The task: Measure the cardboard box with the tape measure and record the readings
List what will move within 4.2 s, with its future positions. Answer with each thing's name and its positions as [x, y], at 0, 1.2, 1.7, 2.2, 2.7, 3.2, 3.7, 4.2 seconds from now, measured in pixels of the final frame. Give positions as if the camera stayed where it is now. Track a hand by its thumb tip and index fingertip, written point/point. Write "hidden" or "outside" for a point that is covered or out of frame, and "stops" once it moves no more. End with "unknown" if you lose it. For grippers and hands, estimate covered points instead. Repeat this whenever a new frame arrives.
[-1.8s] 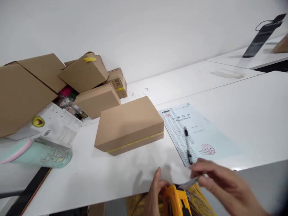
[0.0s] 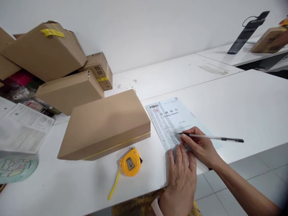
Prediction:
right hand: [182, 134]/[184, 136] [182, 137]/[188, 143] stops

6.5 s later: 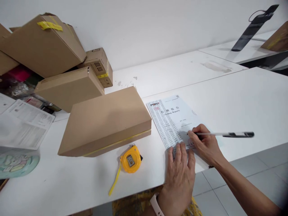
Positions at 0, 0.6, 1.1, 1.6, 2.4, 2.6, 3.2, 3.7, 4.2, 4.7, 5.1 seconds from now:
yellow tape measure: [131, 160] [133, 157] [135, 184] [35, 137] [55, 126] [53, 126] [83, 182] [129, 150] [135, 161] [119, 180] [74, 189]
black and clear pen: [220, 134] [165, 147] stops
left hand: [194, 169]/[190, 150] [136, 165]/[127, 151] [125, 201]/[124, 161] [12, 131]/[38, 130] unknown
right hand: [187, 131]/[192, 135] [187, 133]/[182, 125] [155, 156]/[155, 174] [140, 90]/[148, 100] [132, 98]/[137, 107] [131, 97]/[136, 107] [122, 78]/[131, 89] [108, 90]/[117, 93] [109, 92]/[117, 95] [110, 77]/[118, 86] [150, 107]/[145, 102]

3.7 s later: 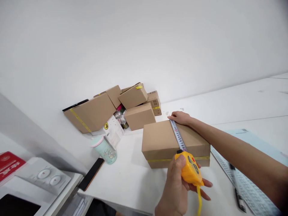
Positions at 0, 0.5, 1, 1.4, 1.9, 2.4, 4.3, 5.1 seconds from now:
yellow tape measure: [189, 168] [197, 179] [190, 179] [147, 180] [148, 164] [177, 169] [177, 179] [213, 211]
cardboard box with yellow tape stripe: [175, 143] [175, 143] [175, 143] [175, 143] [175, 136] [172, 127] [171, 130] [173, 136]
left hand: [181, 155]/[192, 160] [185, 162]/[200, 166] [181, 171]/[188, 164] [146, 177]/[140, 166] [151, 163]/[146, 150] [179, 167]/[176, 154] [177, 180]/[172, 162] unknown
right hand: [167, 117]/[173, 120] [168, 118]/[174, 121] [173, 109]/[176, 115] [209, 133]/[202, 129] [191, 116]/[192, 119] [184, 107]/[189, 112] [176, 118]/[173, 109] outside/[275, 145]

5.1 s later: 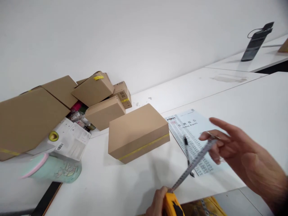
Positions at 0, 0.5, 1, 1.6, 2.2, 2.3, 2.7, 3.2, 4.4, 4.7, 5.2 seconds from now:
yellow tape measure: [172, 206] [191, 211] [151, 178] [143, 170] stops
black and clear pen: [188, 155] [188, 155] [190, 158] [250, 153] [235, 142] [236, 143] [232, 145] [232, 145] stops
right hand: [227, 148]/[210, 124] [193, 187]/[187, 186] [183, 148]/[181, 150] [230, 135]/[223, 143] [204, 143]/[208, 148] [204, 143]/[212, 150] [205, 146]/[214, 153] stops

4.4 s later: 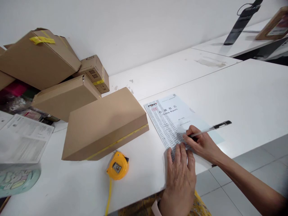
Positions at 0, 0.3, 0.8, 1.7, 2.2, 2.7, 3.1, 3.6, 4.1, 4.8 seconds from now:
black and clear pen: [207, 130] [208, 130] [207, 130] [208, 130] [208, 130] [207, 129] [208, 129] [209, 129] [208, 128] [181, 139]
left hand: [191, 170]/[188, 150] [190, 170]/[188, 149] [191, 171]/[189, 150] [191, 171]/[188, 149] [191, 171]/[188, 149] [191, 171]/[188, 149] [191, 170]/[188, 149] [190, 171]/[188, 150] [191, 172]/[188, 150] [135, 168]/[131, 162]
right hand: [182, 135]/[189, 141] [182, 134]/[189, 140] [181, 135]/[190, 140] [182, 134]/[190, 140] [183, 134]/[190, 140] [183, 134]/[191, 139] [183, 134]/[191, 140] [183, 133]/[191, 139] [184, 133]/[192, 139] [190, 130]/[182, 119]

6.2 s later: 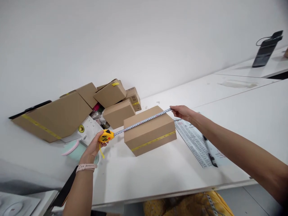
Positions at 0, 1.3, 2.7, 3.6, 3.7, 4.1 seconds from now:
yellow tape measure: [106, 137] [150, 179] [166, 154] [124, 156] [134, 162] [161, 167]
cardboard box with yellow tape stripe: [149, 131] [149, 131] [149, 131] [153, 127] [151, 125] [150, 119]
left hand: [106, 131]/[108, 132] [144, 176]/[152, 163] [156, 140]/[166, 143] [121, 152]/[121, 144] [133, 157]/[131, 144] [160, 165]/[162, 152]
right hand: [169, 106]/[168, 107] [147, 103]/[151, 106] [140, 111]/[140, 113] [161, 107]/[163, 109] [159, 104]/[160, 107] [157, 103]/[151, 103]

